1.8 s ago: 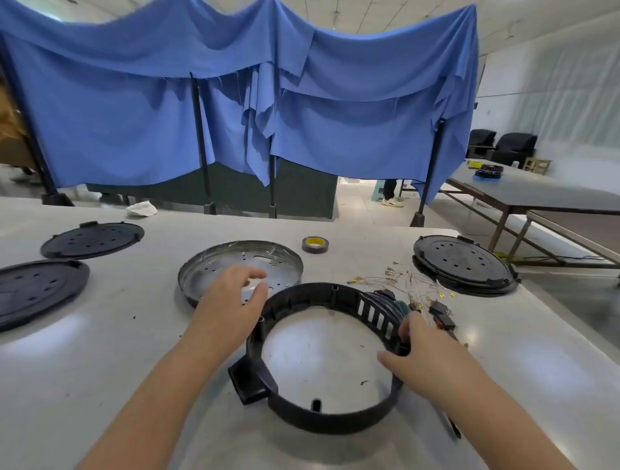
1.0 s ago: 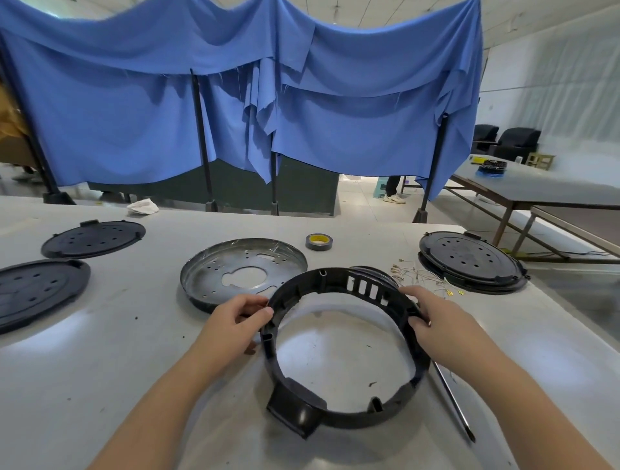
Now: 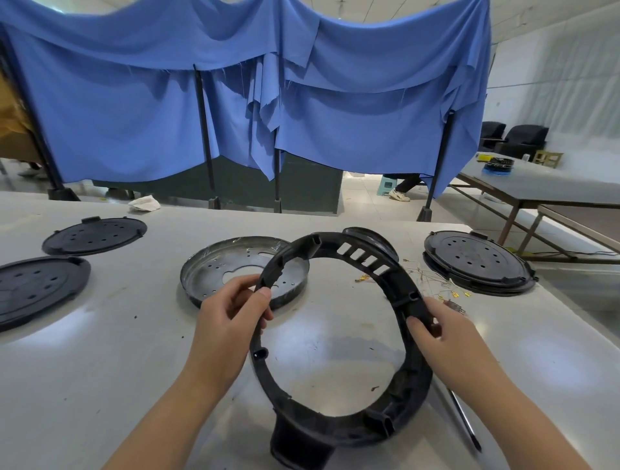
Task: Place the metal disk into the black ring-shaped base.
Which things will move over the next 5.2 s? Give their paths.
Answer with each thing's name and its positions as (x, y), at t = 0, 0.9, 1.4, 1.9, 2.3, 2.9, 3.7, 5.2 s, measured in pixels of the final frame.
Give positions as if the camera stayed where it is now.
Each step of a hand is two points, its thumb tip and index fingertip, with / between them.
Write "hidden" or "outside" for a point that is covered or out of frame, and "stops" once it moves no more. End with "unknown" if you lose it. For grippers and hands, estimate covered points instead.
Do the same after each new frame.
black plastic ring base: (339, 339) (307, 308) (357, 311) (346, 346) (335, 333) (336, 325) (332, 353) (333, 360)
left hand: (269, 291)/(276, 287) (236, 283)/(236, 289) (269, 278)/(285, 296) (268, 280)/(282, 297) (253, 274)/(269, 290) (246, 278)/(263, 287) (254, 296)/(239, 330) (231, 303)/(239, 303)
right hand: (408, 317)/(401, 320) (362, 355)/(360, 340) (429, 309)/(411, 306) (419, 296)/(400, 295) (407, 307)/(399, 314) (419, 293)/(409, 292) (400, 319)/(402, 315) (401, 318)/(397, 327)

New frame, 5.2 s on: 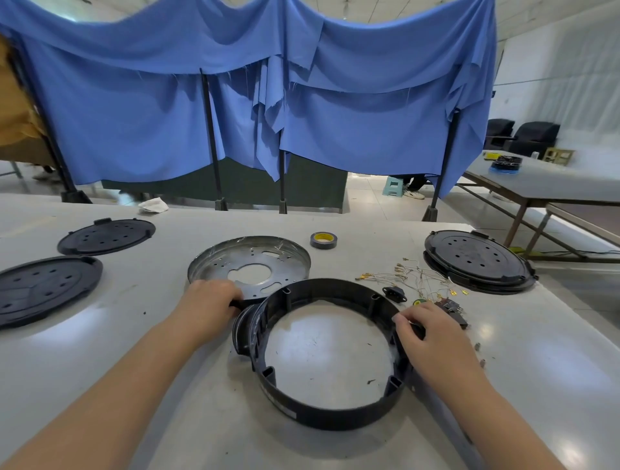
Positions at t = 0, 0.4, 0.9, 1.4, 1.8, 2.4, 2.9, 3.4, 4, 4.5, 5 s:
black plastic ring base: (327, 353) (327, 352) (330, 367) stops
perforated metal disk: (250, 271) (251, 248) (311, 231) (348, 252) (356, 260) (344, 276) (339, 300) (339, 313) (333, 317) (328, 316) (332, 326)
left hand: (234, 301)/(241, 301) (239, 288)/(239, 290) (264, 300)/(275, 299) (275, 313)/(296, 318) (302, 320)/(290, 277) (252, 273)/(270, 269) (251, 282)/(263, 288) (253, 288)/(239, 327) (253, 292)/(230, 326) (249, 292)/(233, 318) (250, 300)/(228, 324)
right hand: (397, 315)/(393, 324) (397, 315)/(391, 322) (404, 294)/(396, 289) (415, 284)/(409, 288) (424, 291)/(412, 293) (425, 293)/(417, 314) (426, 285)/(418, 308) (421, 292)/(421, 305) (415, 307)/(425, 321) (414, 315)/(410, 291) (420, 316)/(409, 284)

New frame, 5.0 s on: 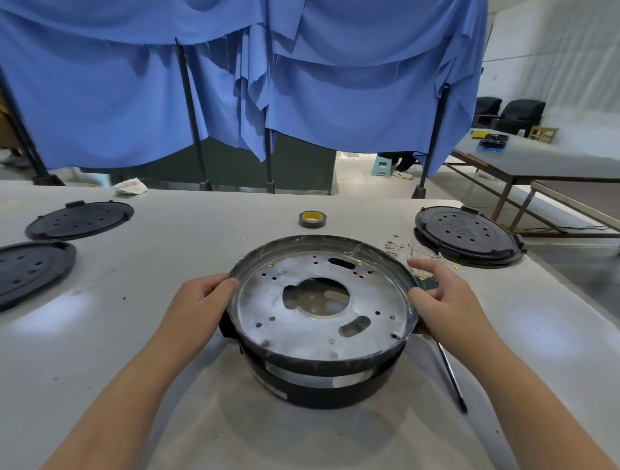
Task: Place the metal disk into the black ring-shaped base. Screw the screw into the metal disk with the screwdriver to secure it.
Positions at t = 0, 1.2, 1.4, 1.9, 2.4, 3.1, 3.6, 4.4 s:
left hand: (237, 280)/(214, 305) (232, 285)/(231, 301) (231, 288)/(232, 301) (230, 282)/(219, 307) (233, 282)/(218, 308) (228, 264)/(240, 265) (414, 335)/(401, 315) (408, 366)/(406, 345)
right hand: (413, 291)/(402, 259) (408, 299)/(397, 260) (407, 303)/(394, 263) (408, 306)/(394, 263) (409, 312)/(393, 263) (402, 284)/(399, 265) (406, 279)/(404, 264) (439, 338)/(442, 337)

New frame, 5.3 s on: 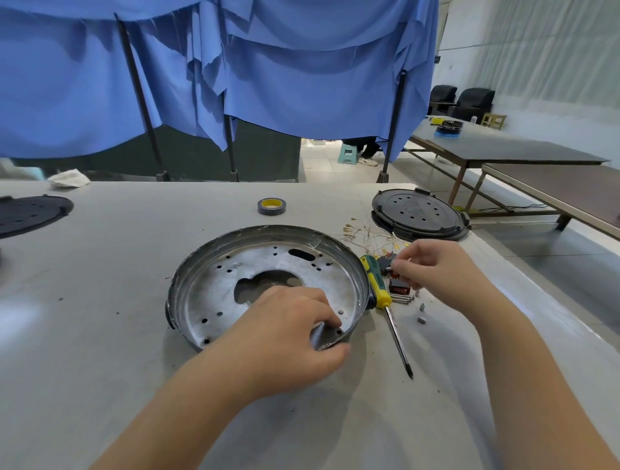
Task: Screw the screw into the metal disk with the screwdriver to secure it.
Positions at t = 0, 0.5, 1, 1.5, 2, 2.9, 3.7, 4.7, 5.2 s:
long silver screw: (391, 268) (344, 277) (338, 324) (336, 328) (336, 331) hidden hidden hidden hidden
left hand: (356, 341)/(351, 320) (337, 361)/(307, 349) (336, 357)/(307, 354) (336, 351)/(328, 346) (334, 351)/(315, 354) (333, 353)/(311, 362) (334, 349)/(314, 348) (334, 346)/(311, 347) (328, 334)/(301, 343)
right hand: (391, 262)/(392, 265) (354, 269)/(341, 274) (329, 301)/(327, 316) (331, 317)/(331, 322) (327, 324)/(328, 320) (325, 327)/(333, 323) (326, 327)/(332, 323) (326, 325)/(330, 320) (319, 313)/(323, 315)

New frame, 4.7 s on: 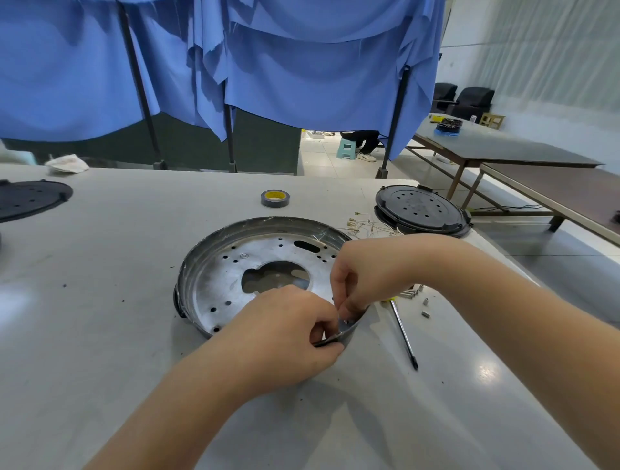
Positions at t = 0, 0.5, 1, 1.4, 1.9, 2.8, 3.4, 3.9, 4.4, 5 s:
perforated metal disk: (275, 283) (269, 279) (267, 275) (275, 279) (265, 275) (271, 276) stops
green and yellow screwdriver: (391, 303) (391, 303) (391, 303) (391, 303) (391, 303) (391, 303) (391, 303) (389, 300) (403, 287) (390, 272)
left hand: (345, 336)/(322, 337) (339, 325)/(312, 333) (335, 319)/(308, 328) (343, 330)/(320, 340) (334, 334)/(319, 337) (340, 315)/(318, 323) (352, 317)/(334, 307) (335, 329)/(348, 284) (345, 323)/(336, 289) (349, 321)/(343, 292)
right hand: (336, 316)/(339, 311) (328, 304)/(332, 306) (326, 293)/(328, 294) (336, 311)/(340, 306) (331, 309)/(334, 303) (333, 308)/(330, 304) (350, 225)/(362, 240) (375, 278)/(388, 261) (387, 261)/(379, 263) (361, 273)/(367, 271)

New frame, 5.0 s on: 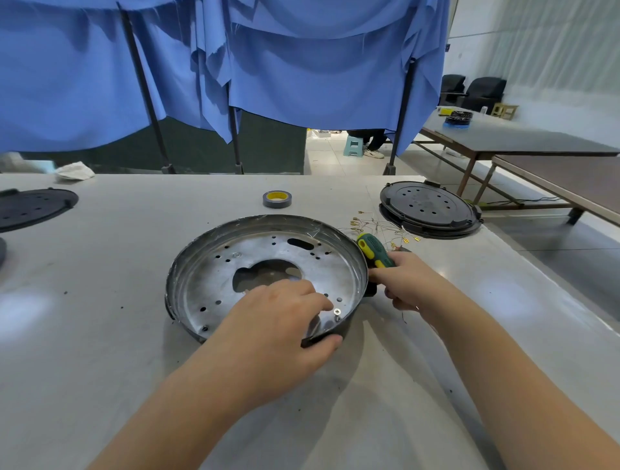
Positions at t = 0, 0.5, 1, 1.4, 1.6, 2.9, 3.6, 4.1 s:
green and yellow screwdriver: (392, 274) (408, 263) (394, 248) (351, 207) (335, 219) (337, 226) (351, 224) (349, 227)
left hand: (348, 328)/(342, 297) (356, 354)/(354, 318) (356, 352)/(348, 328) (346, 347)/(349, 323) (348, 350)/(336, 361) (352, 340)/(349, 319) (355, 345)/(350, 314) (348, 348)/(317, 349)
right hand: (364, 275)/(370, 273) (375, 249)/(383, 275) (395, 192)/(367, 196) (348, 147)/(331, 151) (328, 167)/(311, 166) (325, 214)/(319, 189) (315, 214)/(349, 193) (313, 220)/(346, 196)

